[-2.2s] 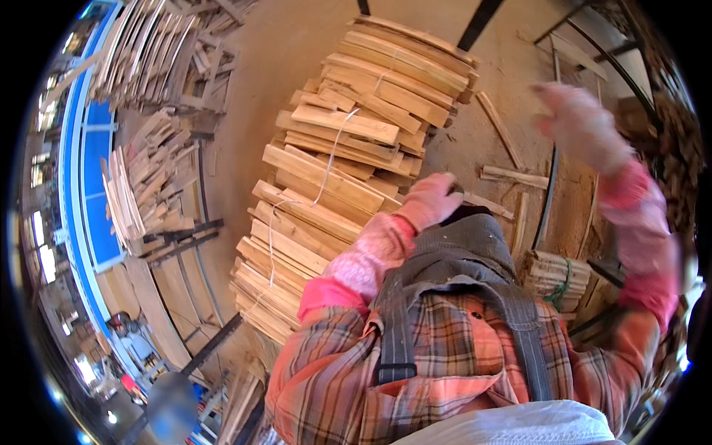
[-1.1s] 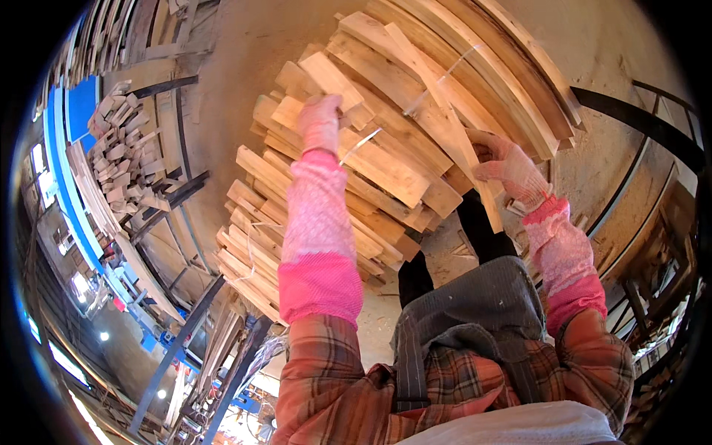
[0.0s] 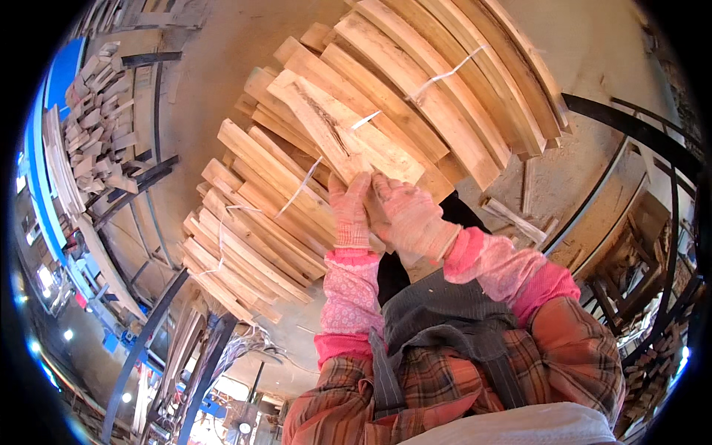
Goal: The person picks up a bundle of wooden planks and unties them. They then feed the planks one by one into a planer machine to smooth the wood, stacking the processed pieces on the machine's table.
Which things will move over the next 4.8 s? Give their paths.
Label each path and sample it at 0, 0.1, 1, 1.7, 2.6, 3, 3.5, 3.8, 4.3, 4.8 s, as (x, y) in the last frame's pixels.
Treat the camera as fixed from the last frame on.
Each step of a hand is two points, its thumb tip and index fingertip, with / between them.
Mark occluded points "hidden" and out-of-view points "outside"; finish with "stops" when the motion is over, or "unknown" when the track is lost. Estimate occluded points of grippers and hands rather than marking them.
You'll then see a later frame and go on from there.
bunch of mixed-length wooden planks: (339, 154) (345, 182) (351, 164) (392, 158) (404, 193) (476, 304) outside hidden hidden hidden
bunch of narrow wooden slats: (514, 220) (514, 220) (514, 220) (514, 220) (514, 220) (514, 220) (514, 220) (514, 220) (514, 220) (480, 240)
left hand: (358, 173)/(354, 162) (351, 184)/(343, 172) (321, 193)/(337, 163) (385, 185)/(395, 156) (378, 214)/(401, 180) (448, 353)/(475, 303) outside outside (546, 273)/(546, 259) (456, 230)/(463, 219)
right hand: (375, 224)/(376, 176) (370, 196)/(370, 155) (396, 170)/(399, 162) (514, 94)/(523, 76) (437, 277)/(437, 226) (426, 384)/(464, 342) outside unknown

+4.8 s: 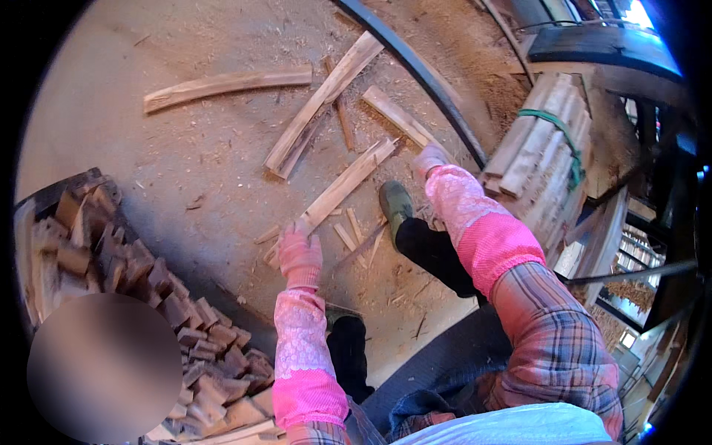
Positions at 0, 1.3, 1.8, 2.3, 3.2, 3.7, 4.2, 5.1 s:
bunch of narrow wooden slats: (347, 181) (291, 137) (213, 201) (226, 200) (380, 355) outside hidden (688, 276)
left hand: (316, 237)/(300, 220) (310, 204)/(264, 186) (274, 234)/(241, 244) (280, 235)/(246, 245) (416, 386)/(401, 357) outside unknown
right hand: (420, 160)/(429, 154) (367, 137)/(387, 122) (358, 109)/(373, 94) (288, 82)/(284, 53) (439, 400)/(422, 374) outside outside/(623, 435) (667, 312)/(667, 291)

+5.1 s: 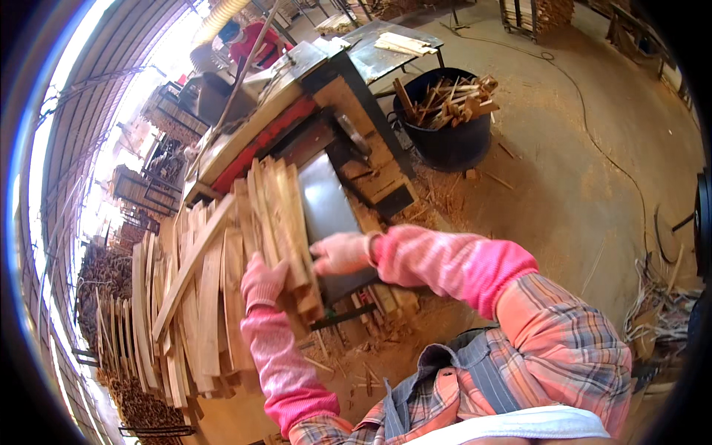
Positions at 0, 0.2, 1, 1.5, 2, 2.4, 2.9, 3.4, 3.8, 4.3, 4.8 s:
left hand: (287, 262)/(259, 257) (277, 262)/(250, 266) (285, 275)/(253, 291) (289, 259)/(271, 267) (354, 226)/(336, 248) (380, 197)/(363, 215) (486, 353)/(480, 343) (498, 392)/(486, 380) (467, 360)/(475, 368) (492, 246)/(492, 254) (483, 249)/(483, 254)
right hand: (321, 267)/(322, 251) (415, 245)/(402, 237) (462, 133)/(461, 138) (400, 86)/(397, 90) (339, 24)/(337, 21) (317, 31)/(311, 33) (387, 98)/(385, 112) (404, 129)/(402, 141) (428, 140)/(426, 144) (440, 142)/(438, 146) (446, 163)/(444, 168)

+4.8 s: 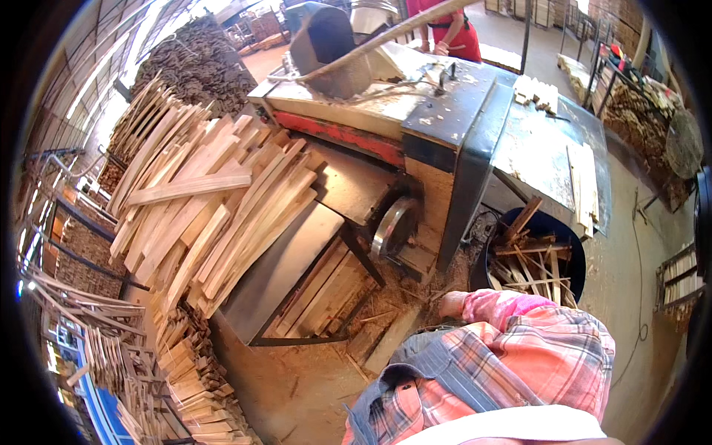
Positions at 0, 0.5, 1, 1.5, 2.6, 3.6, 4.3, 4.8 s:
left hand: (371, 385)/(370, 385) (388, 371)/(384, 373) (389, 375)/(386, 376) (369, 369)/(356, 370) (406, 393)/(401, 394) (401, 383)/(401, 385) (380, 392)/(372, 389) (388, 367)/(385, 367)
right hand: (448, 316)/(445, 315) (462, 307)/(468, 305) (461, 294)/(458, 292) (474, 286)/(462, 283) (492, 301)/(489, 296) (481, 280)/(476, 278) (463, 306)/(459, 304) (469, 302)/(468, 302)

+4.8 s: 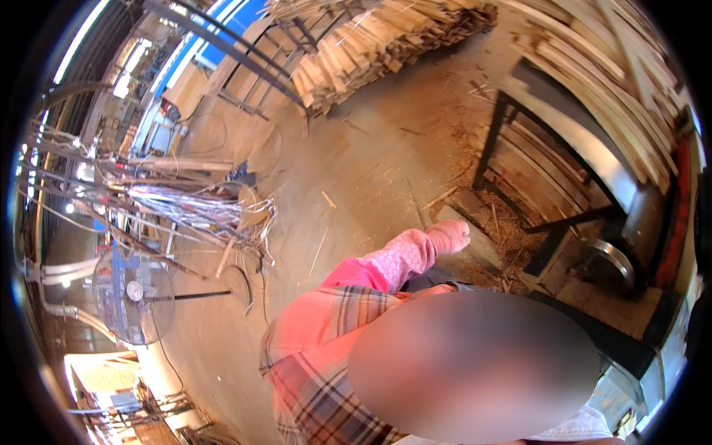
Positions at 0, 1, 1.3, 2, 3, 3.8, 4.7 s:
pair of light wooden planks: hidden (303, 110) (303, 110) (303, 110) (311, 114) (276, 136) (327, 236)
left hand: (466, 241)/(463, 237) (284, 190)/(285, 193) (266, 170)/(268, 173) (275, 160)/(276, 161) (284, 157)/(287, 159) (258, 139)/(261, 140) (308, 179)/(316, 179)
right hand: (504, 330)/(503, 329) (378, 167)/(385, 169) (306, 129)/(314, 128) (292, 116)/(297, 116) (312, 137)/(321, 128) (268, 145)/(277, 150) (303, 238)/(306, 244)

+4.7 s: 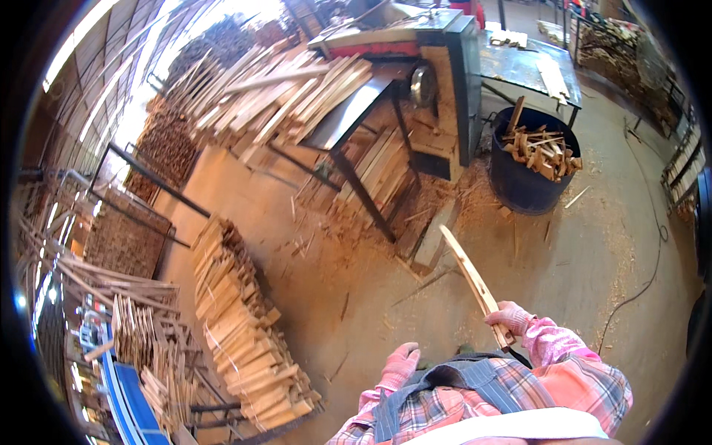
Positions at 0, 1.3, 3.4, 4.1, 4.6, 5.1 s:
pair of light wooden planks: (477, 286) (375, 88) (290, 75) hidden hidden hidden
left hand: (417, 350)/(415, 346) (407, 110)/(394, 114) (281, 109)/(262, 94) (281, 137)/(270, 136) (308, 140)/(292, 140) (311, 125)/(297, 122)
right hand: (488, 319)/(492, 320) (417, 123)/(404, 118) (335, 78)/(326, 74) (369, 97)/(358, 95) (361, 67)/(362, 60) (371, 70)/(372, 68)

